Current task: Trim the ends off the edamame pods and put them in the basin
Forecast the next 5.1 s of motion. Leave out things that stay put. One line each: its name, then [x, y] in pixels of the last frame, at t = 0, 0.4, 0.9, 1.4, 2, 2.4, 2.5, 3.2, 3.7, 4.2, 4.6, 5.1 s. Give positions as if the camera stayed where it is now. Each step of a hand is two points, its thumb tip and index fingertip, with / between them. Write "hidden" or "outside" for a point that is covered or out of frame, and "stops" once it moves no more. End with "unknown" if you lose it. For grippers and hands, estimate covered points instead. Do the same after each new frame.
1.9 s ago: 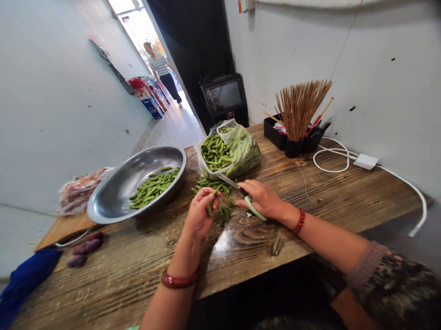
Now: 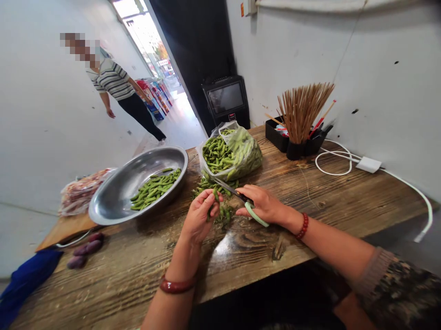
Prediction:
green edamame pod: [215, 196] [213, 200] [213, 202] [211, 201] [214, 199] [213, 201] [213, 201] [213, 201] [205, 211] hidden hidden hidden
left hand: [217, 195]/[219, 197] [224, 197]/[225, 199] [225, 198]/[226, 199] [224, 199]/[224, 201] [221, 198]/[217, 196] [225, 200]/[223, 195] [225, 200]/[222, 195] [223, 201]/[220, 199] [213, 196]/[210, 196] [157, 173]/[150, 165] [196, 219]/[201, 210] [203, 190]/[207, 182]
right hand: [237, 215]/[234, 195] [236, 221]/[233, 198] [237, 219]/[234, 199] [238, 216]/[235, 200] [236, 216]/[234, 195] [236, 220]/[233, 198] [236, 220]/[233, 199] [237, 217]/[233, 201] [238, 205]/[237, 191] stops

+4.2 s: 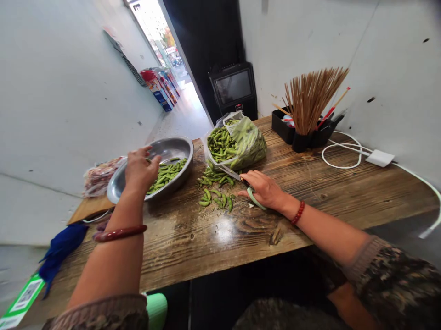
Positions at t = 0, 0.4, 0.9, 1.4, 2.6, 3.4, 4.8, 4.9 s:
scissors with mint green handle: [243, 182] [243, 183] [243, 181] [243, 182] [242, 189] stops
left hand: [164, 160]/[157, 153] [200, 204]/[205, 197] [207, 179]/[211, 171] [225, 189]/[231, 185] [220, 186]/[222, 184] [228, 191]/[230, 189] [219, 187]/[217, 185] [218, 187]/[217, 184]
right hand: [239, 194]/[238, 181] [239, 193]/[237, 180] [239, 193]/[238, 179] [239, 193]/[238, 179] [238, 203]/[235, 186] [236, 211]/[232, 191] stops

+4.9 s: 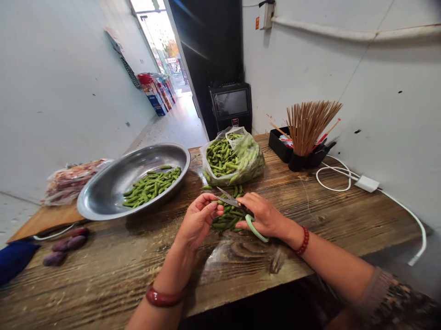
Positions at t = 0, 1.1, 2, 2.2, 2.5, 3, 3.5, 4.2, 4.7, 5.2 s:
scissors with mint green handle: [243, 209] [241, 211] [241, 213] [241, 212] [241, 211] [245, 200] [243, 202] [241, 209] stops
left hand: [219, 204]/[216, 200] [225, 207]/[223, 203] [227, 208]/[223, 205] [227, 207]/[223, 205] [223, 206]/[219, 203] [214, 203]/[217, 201] [220, 207]/[220, 206] [226, 206]/[228, 203] [228, 209]/[230, 205] [229, 209]/[231, 207]
right hand: [236, 228]/[234, 206] [236, 231]/[233, 207] [235, 233]/[232, 209] [236, 229]/[233, 210] [237, 225]/[234, 208] [239, 214]/[239, 198] [238, 216]/[237, 200] [237, 230]/[234, 206] [236, 233]/[233, 208] [237, 229]/[234, 207]

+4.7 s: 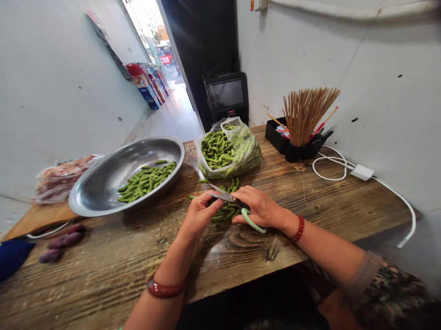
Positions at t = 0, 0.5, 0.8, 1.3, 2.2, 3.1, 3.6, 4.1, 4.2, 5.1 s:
green edamame pod: [210, 201] [210, 202] [208, 200] [204, 193] [210, 194] hidden hidden hidden hidden hidden
left hand: [225, 201]/[226, 198] [226, 202]/[227, 199] [223, 200]/[222, 199] [213, 194]/[209, 193] [218, 196]/[213, 196] [195, 194]/[194, 193] [197, 195]/[197, 197] [209, 193]/[211, 189] [213, 195]/[214, 192] [223, 200]/[221, 197]
right hand: [233, 224]/[230, 200] [234, 220]/[231, 199] [235, 215]/[232, 198] [234, 217]/[232, 195] [234, 216]/[232, 199] [236, 208]/[235, 194] [236, 209]/[235, 193] [235, 209]/[234, 195] [235, 210]/[233, 195] [233, 223]/[229, 200]

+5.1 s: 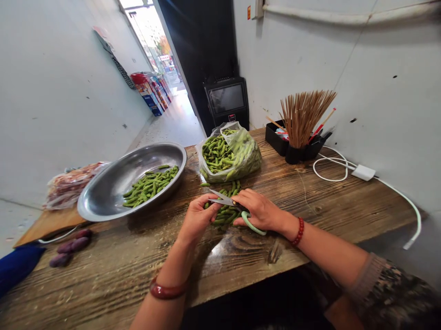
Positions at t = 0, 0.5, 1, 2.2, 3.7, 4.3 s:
right hand: [234, 226]/[230, 203] [235, 224]/[231, 204] [236, 215]/[233, 199] stops

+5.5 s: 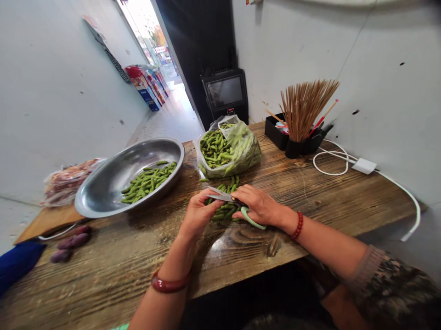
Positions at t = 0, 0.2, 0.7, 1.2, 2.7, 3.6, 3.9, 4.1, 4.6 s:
left hand: [226, 201]/[225, 199] [224, 200]/[222, 199] [215, 194]/[211, 193] [222, 196]/[219, 196] [213, 204]/[216, 204] [221, 197]/[221, 196] [222, 197]/[223, 195] [222, 197]/[223, 196] [220, 198]/[218, 196]

